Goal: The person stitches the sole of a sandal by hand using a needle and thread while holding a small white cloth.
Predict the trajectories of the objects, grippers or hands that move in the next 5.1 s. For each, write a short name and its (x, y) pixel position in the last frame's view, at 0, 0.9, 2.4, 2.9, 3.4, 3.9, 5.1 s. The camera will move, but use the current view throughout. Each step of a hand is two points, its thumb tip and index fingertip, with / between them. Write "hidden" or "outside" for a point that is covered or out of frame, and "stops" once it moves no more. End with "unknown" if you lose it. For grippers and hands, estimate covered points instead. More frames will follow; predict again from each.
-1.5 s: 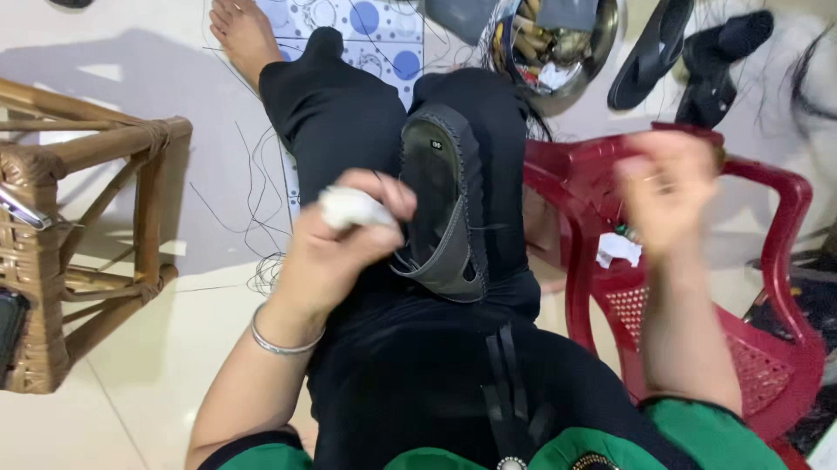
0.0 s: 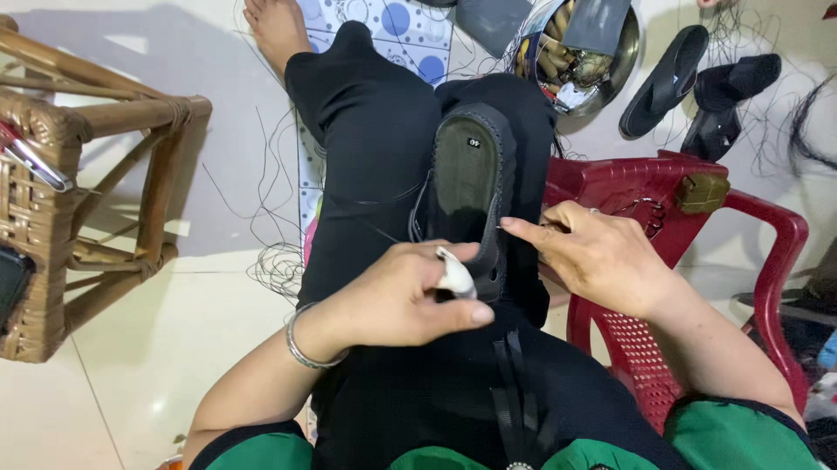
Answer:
stitching awl needle with wooden handle: (549, 227) (526, 225) hidden (640, 206) (637, 191) (633, 174) (552, 212)
black stitching thread: (386, 202) hidden (532, 203) (375, 198) (349, 177) (382, 183) (381, 232)
left hand: (483, 317)/(459, 305) (468, 248)/(479, 239) (388, 184)/(380, 177) (194, 110)/(244, 162) (100, 46)/(170, 101) (187, 92)/(172, 88) (500, 366)/(499, 326)
right hand: (546, 240)/(510, 227) (515, 230)/(511, 215) (732, 149)/(714, 154) (610, 189)/(626, 164) (600, 225)/(558, 248) (612, 185)/(616, 138) (551, 228)/(516, 210)

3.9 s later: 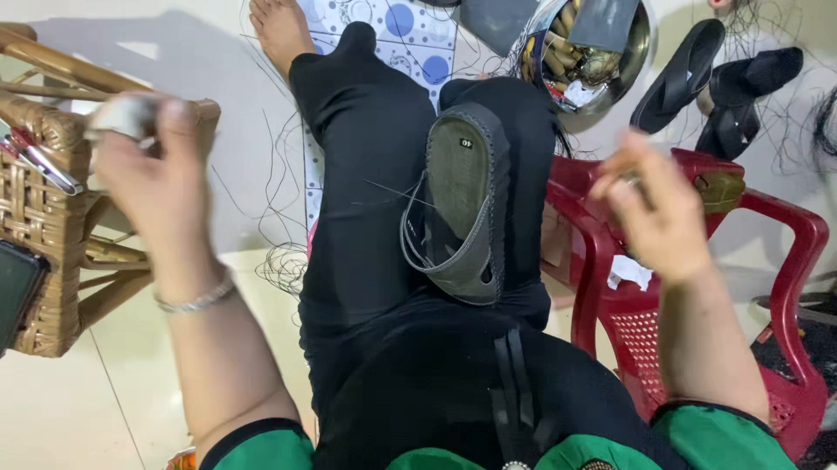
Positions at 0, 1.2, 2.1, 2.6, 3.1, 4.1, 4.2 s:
dark grey slide sandal with size 40 sticker: (463, 204) (452, 197) (460, 209) (473, 202) (457, 210) (482, 187) (475, 195)
stitching awl needle with wooden handle: (630, 179) (547, 217) (514, 219) (514, 221) (528, 222) (515, 212) (513, 215)
black stitching thread: (379, 187) (374, 237) (358, 211) (368, 193) (367, 216) (371, 169) (370, 171)
left hand: (183, 102)/(169, 99) (487, 373)/(490, 333) (448, 264)/(438, 264) (463, 227)/(452, 222) (500, 286)/(457, 260) (470, 227)/(451, 230) (468, 236)/(448, 241)
right hand: (609, 189)/(612, 142) (547, 233)/(511, 214) (518, 230)/(519, 213) (528, 226)/(501, 196) (534, 232)/(526, 211) (517, 222)/(519, 216) (512, 226)/(515, 221)

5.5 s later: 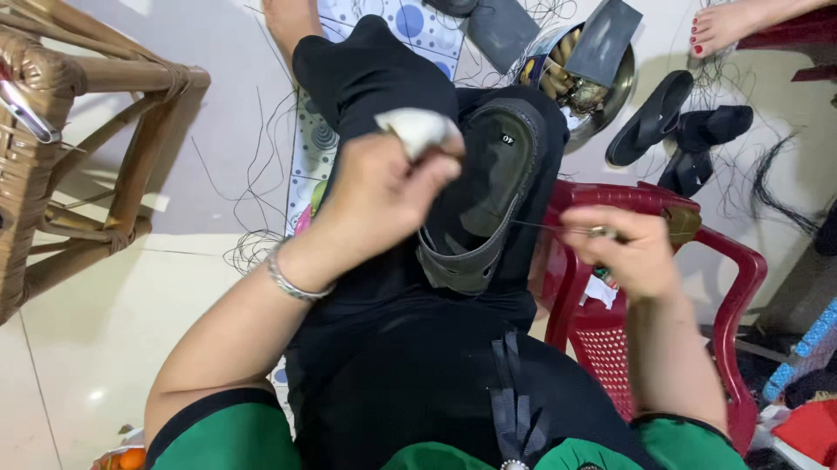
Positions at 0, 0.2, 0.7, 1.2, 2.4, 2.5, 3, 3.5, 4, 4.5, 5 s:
dark grey slide sandal with size 40 sticker: (484, 193) (484, 193) (505, 227) (511, 233) (503, 196) (503, 196) (503, 196) (503, 196) (502, 193) (492, 191) (493, 191)
stitching awl needle with wooden handle: (598, 232) (591, 234) (576, 237) (561, 240) (581, 250) (583, 251) (570, 244) (556, 237) (543, 230) (502, 216) (517, 219)
black stitching thread: (536, 225) (531, 219) (456, 196) (389, 176) hidden hidden hidden (426, 183) (426, 172) (414, 171) (407, 165)
left hand: (449, 165)/(457, 147) (459, 132)/(442, 48) (554, 174)/(519, 145) (554, 166)/(519, 148) (429, 272)/(417, 285) (448, 232)/(473, 239) outside (315, 82)/(301, 67) (487, 284)/(434, 278) (453, 246)/(448, 225) (475, 219)/(471, 213)
right hand: (580, 246)/(571, 221) (580, 220)/(572, 224) (601, 237)/(584, 252) (546, 231)/(537, 218) (644, 205)/(637, 207) (556, 227)/(552, 217) (577, 231)/(543, 254) (594, 220)/(594, 178) (533, 242)/(506, 214) (505, 225)/(504, 206) (523, 233)/(519, 203)

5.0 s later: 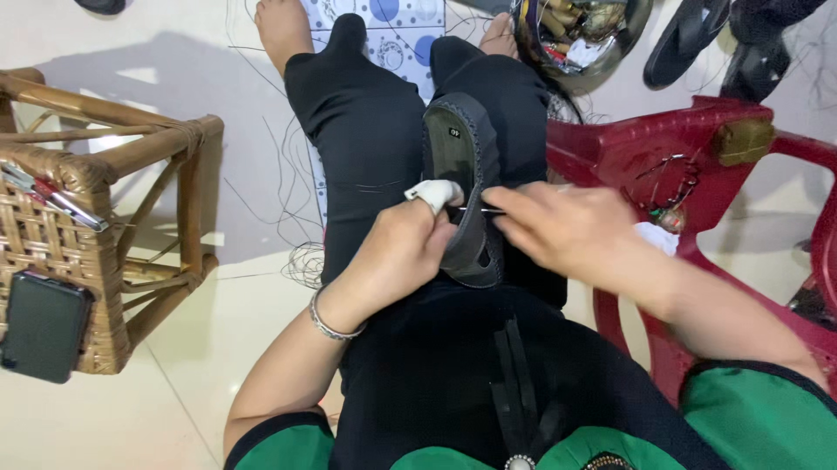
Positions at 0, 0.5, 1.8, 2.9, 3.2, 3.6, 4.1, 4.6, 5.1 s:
stitching awl needle with wooden handle: (500, 210) (545, 232) hidden (526, 200) (539, 199) (529, 191) (504, 203) (509, 201) (629, 190)
black stitching thread: (373, 187) (493, 213) (494, 217) (369, 206) (369, 206) (369, 206) (354, 208) (370, 204) (517, 193)
left hand: (455, 220)/(452, 213) (391, 189)/(389, 164) (338, 182)/(393, 203) (478, 254)/(436, 252) (479, 256)/(446, 263) (473, 252)/(469, 267) (458, 248)/(440, 244) (459, 213)/(454, 215) (411, 187)/(426, 166)
right hand: (509, 222)/(497, 193) (518, 221)/(518, 218) (515, 239)/(503, 234) (522, 213)/(495, 200) (532, 217)/(495, 203) (537, 211)/(496, 196) (503, 208)/(496, 192) (501, 207)/(492, 175) (617, 204)/(585, 161)

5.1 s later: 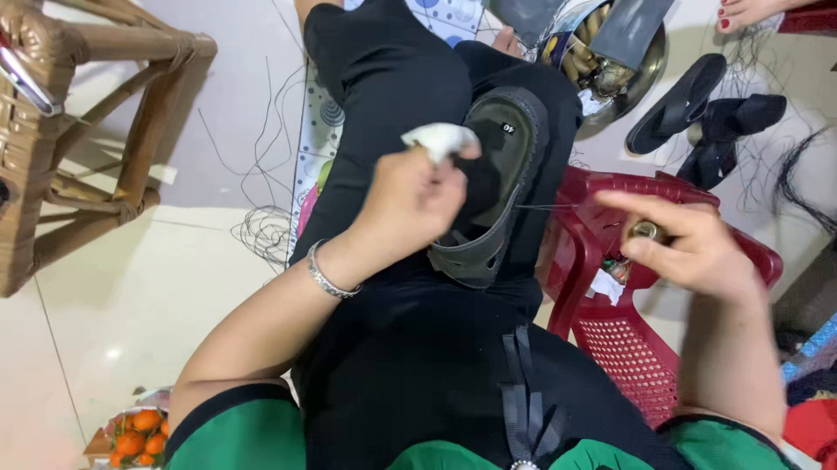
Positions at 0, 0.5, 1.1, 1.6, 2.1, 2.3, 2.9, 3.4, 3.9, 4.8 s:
stitching awl needle with wooden handle: (641, 231) (599, 222) (648, 224) (677, 225) (619, 227) (611, 225) (588, 217) (568, 211) (564, 222) (623, 210)
black stitching thread: (547, 206) (537, 211) (417, 163) (395, 162) (424, 171) (525, 220) (403, 111) (371, 134) (402, 178) (542, 203)
left hand: (449, 172)/(471, 155) (496, 268)/(469, 252) (525, 267)/(514, 273) (499, 240)/(506, 189) (467, 255)/(453, 256) (503, 127)/(529, 108) outside outside/(163, 29) (501, 242)/(459, 239) (470, 188)/(466, 178)
right hand: (628, 242)/(605, 196) (584, 211)/(577, 219) (566, 221)/(556, 200) (729, 171)/(729, 191) (594, 204)/(596, 183) (532, 246)/(527, 227) (623, 169)/(604, 210) (566, 233)/(547, 201) (563, 234)/(523, 206) (610, 228)/(604, 198)

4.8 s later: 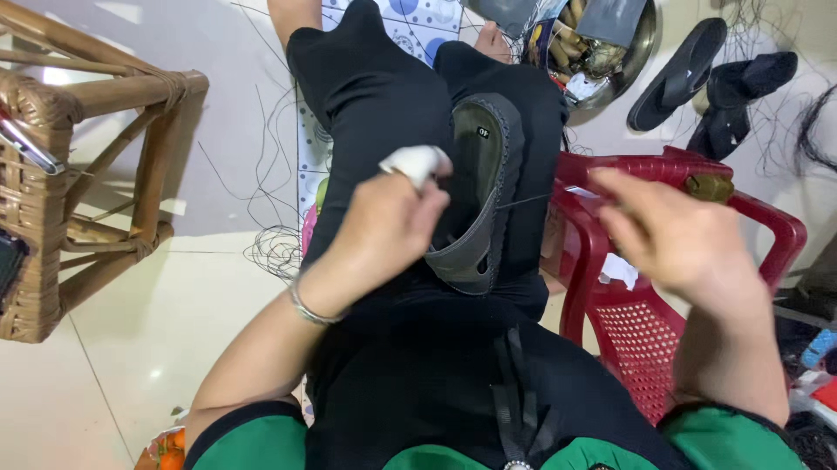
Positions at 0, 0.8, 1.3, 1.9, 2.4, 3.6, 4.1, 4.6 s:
stitching awl needle with wooden handle: (608, 201) hidden hidden hidden hidden (498, 204) (520, 204) (641, 214)
black stitching thread: (526, 201) (527, 191) (388, 188) (387, 136) (398, 184) (391, 195) (368, 180) (550, 209)
left hand: (449, 196)/(445, 186) (432, 194)/(420, 179) (323, 117)/(349, 156) outside/(331, 43) (328, 114)/(312, 102) (475, 242)/(462, 259) (474, 197)/(461, 203) (430, 194)/(434, 153)
right hand: (597, 221)/(588, 191) (644, 157)/(640, 161) (684, 160)/(689, 159) (609, 193)/(566, 238) (596, 199)/(597, 150) (512, 209)/(510, 202) (511, 212)/(511, 178) (612, 229)/(591, 175)

